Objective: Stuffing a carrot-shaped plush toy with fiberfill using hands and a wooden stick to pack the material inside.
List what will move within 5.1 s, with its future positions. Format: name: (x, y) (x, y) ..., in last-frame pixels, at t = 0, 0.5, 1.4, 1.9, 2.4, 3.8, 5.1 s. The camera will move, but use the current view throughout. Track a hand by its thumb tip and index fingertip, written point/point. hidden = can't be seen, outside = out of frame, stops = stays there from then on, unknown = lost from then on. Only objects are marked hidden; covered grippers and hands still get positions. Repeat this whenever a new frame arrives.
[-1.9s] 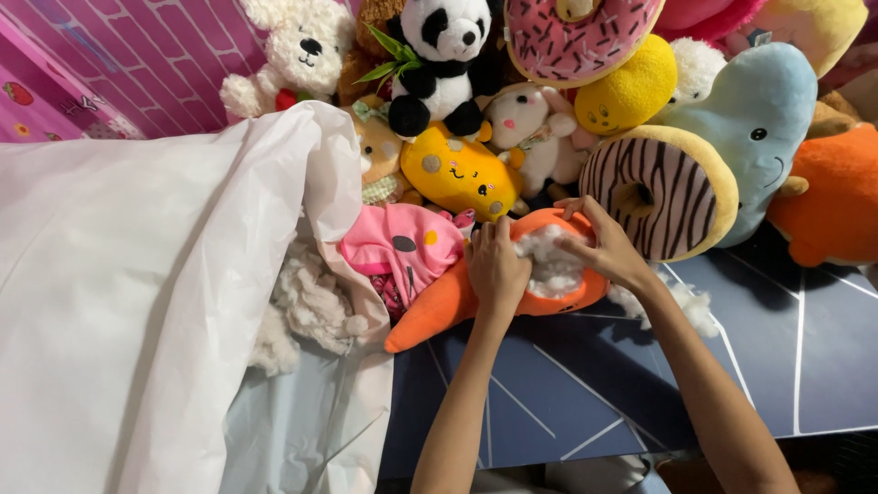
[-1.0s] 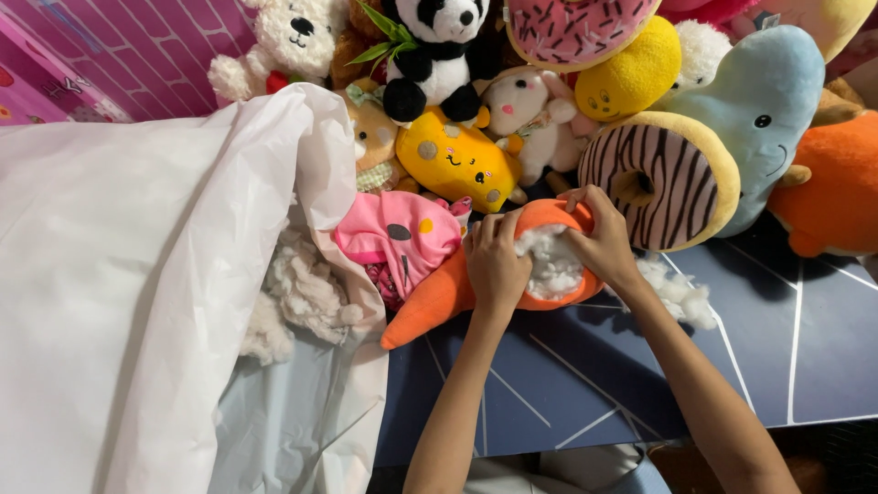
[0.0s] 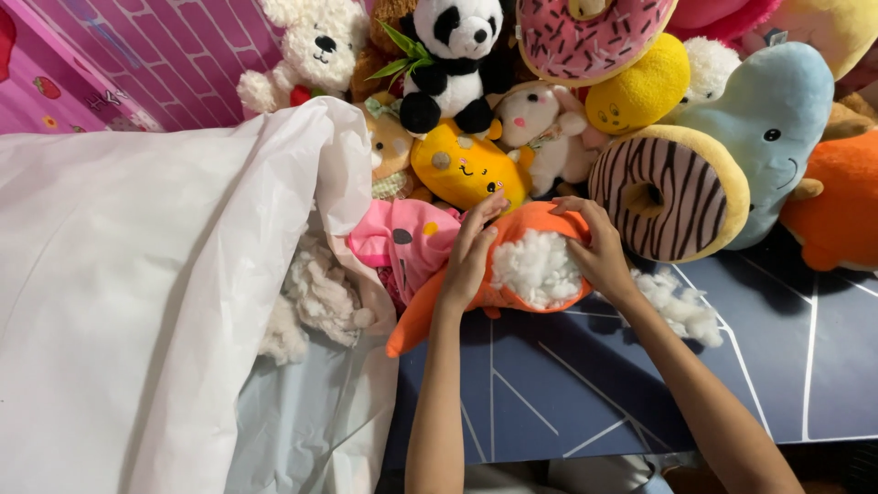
brown wooden stick: hidden hidden (616, 260) (616, 260) (616, 260) (621, 251) (557, 240)
small clump of white fiberfill: (676, 306) (676, 306) (676, 306) (701, 320) (708, 316) stops
left hand: (494, 237)/(505, 194) (506, 251)/(506, 202) (522, 258)/(514, 206) (520, 260)/(518, 212) (516, 261)/(524, 212) (507, 276)/(497, 225) (498, 252)/(494, 221)
right hand: (572, 242)/(554, 211) (559, 236)/(549, 211) (607, 262)/(604, 218) (669, 322)/(650, 311) (624, 286)/(653, 267) (646, 252)/(663, 236) (551, 233)/(565, 221)

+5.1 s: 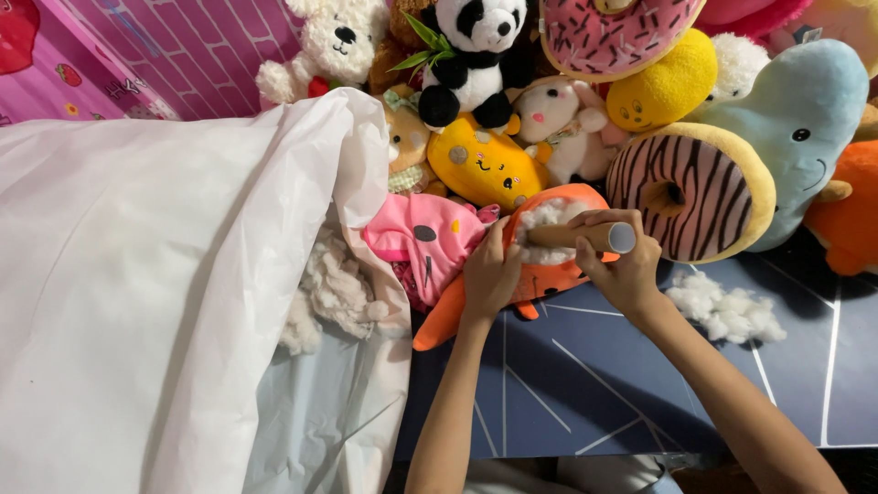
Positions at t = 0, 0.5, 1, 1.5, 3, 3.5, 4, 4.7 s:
brown wooden stick: (579, 237) (619, 231) (573, 246) (612, 245) (585, 243) (612, 250) (591, 267) (609, 260)
right hand: (573, 230)/(587, 219) (644, 221)/(651, 204) (574, 240)/(586, 227) (637, 242)/(648, 224) (581, 239)/(597, 229) (632, 258)/(644, 242) (595, 279)/(616, 264) (630, 277)/(649, 256)

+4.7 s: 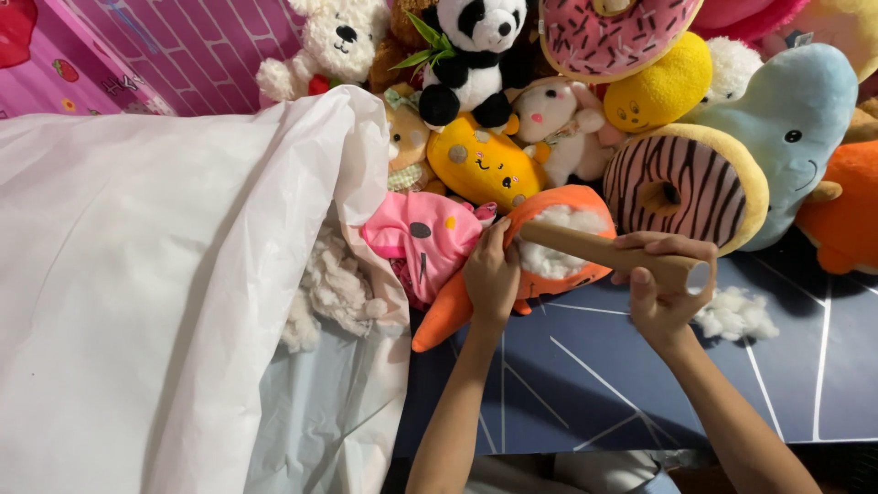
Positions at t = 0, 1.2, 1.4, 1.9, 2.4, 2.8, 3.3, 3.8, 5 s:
brown wooden stick: (610, 254) (685, 247) (650, 246) (631, 255) (643, 264) (588, 231) (613, 211) (634, 227) (625, 232)
left hand: (507, 244)/(509, 223) (519, 241)/(517, 231) (525, 240)/(521, 202) (521, 229)/(531, 203) (537, 231)/(550, 203) stops
right hand: (631, 270)/(649, 250) (729, 263)/(748, 238) (690, 254)/(701, 238) (640, 253)/(629, 258) (658, 263)/(651, 284) (561, 217)/(577, 240) (594, 190)/(606, 217) (623, 219)/(643, 235) (622, 213)/(624, 242)

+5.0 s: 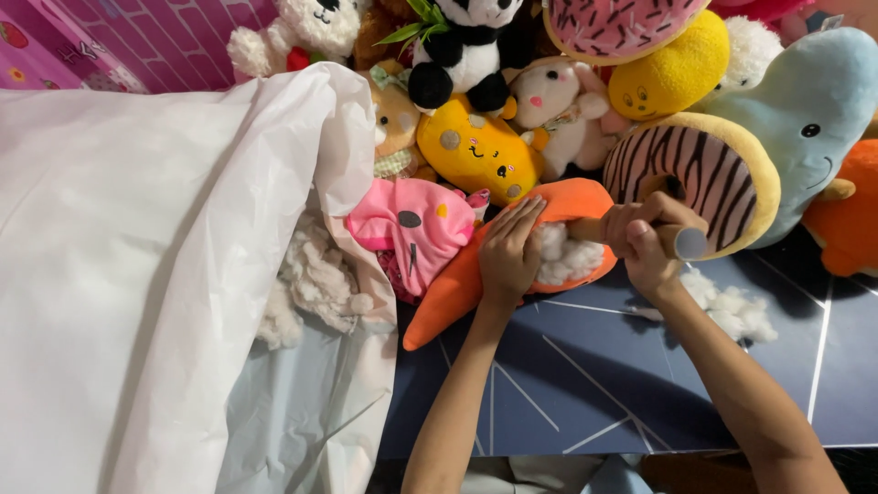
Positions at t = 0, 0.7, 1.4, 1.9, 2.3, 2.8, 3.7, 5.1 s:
brown wooden stick: (631, 235) (617, 254) (626, 241) (668, 274) (615, 251) (650, 279) (616, 260) (695, 240)
right hand: (630, 214)/(629, 244) (597, 243)/(599, 266) (619, 227)/(614, 250) (681, 280)/(671, 290) (608, 237)/(604, 261) (669, 270)/(652, 291) (613, 237)/(607, 263) (705, 223)/(703, 245)

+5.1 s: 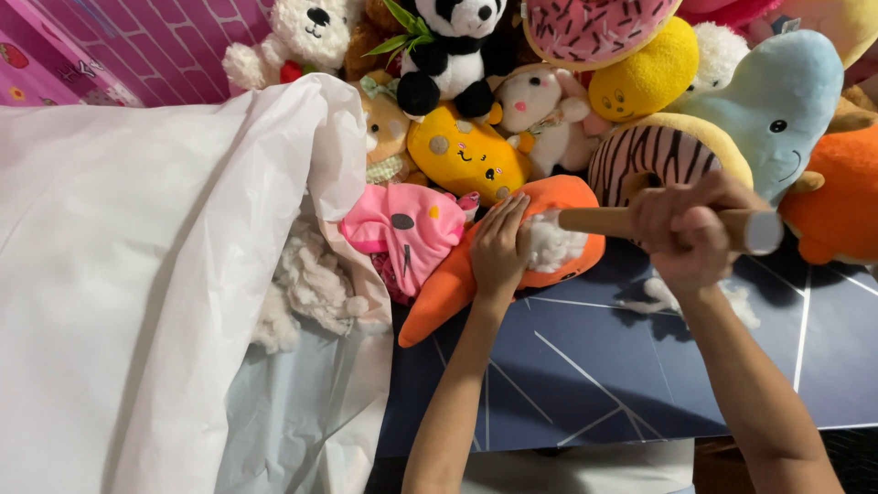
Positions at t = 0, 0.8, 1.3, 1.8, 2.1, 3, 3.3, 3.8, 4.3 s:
brown wooden stick: (665, 225) (639, 217) (560, 244) (625, 226) (565, 236) (578, 222) (571, 232) (576, 209) (576, 240)
left hand: (527, 219)/(527, 198) (529, 210)/(527, 204) (535, 211)/(528, 203) (521, 211)/(525, 197) (524, 205)/(527, 197) (519, 196)/(520, 192) (514, 183)/(513, 202) (521, 194)/(519, 189) (518, 194)/(521, 187)
right hand: (673, 209)/(674, 230) (646, 207)/(635, 231) (533, 244)/(536, 251) (649, 222)/(643, 234) (549, 234)/(549, 247) (568, 228)/(567, 243) (556, 244)/(557, 258) (570, 200)/(569, 219) (577, 243)/(574, 260)

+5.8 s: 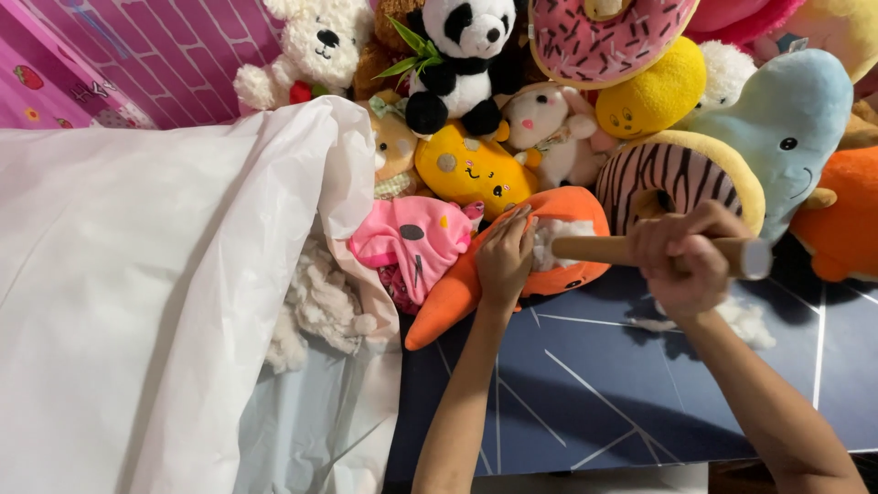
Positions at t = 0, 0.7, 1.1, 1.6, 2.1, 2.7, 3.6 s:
brown wooden stick: (656, 252) (698, 251) (606, 238) (675, 251) (662, 230) (588, 233) (645, 305)
left hand: (531, 223)/(528, 210) (537, 221)/(532, 218) (535, 224)/(534, 217) (529, 221)/(530, 210) (532, 218)/(530, 211) (534, 219)/(531, 212) (500, 215)/(524, 200)
right hand: (682, 237)/(678, 257) (738, 241)/(717, 261) (598, 223)/(595, 243) (704, 234)/(694, 251) (675, 194)/(666, 225) (564, 203)/(571, 235) (617, 337)/(637, 312)

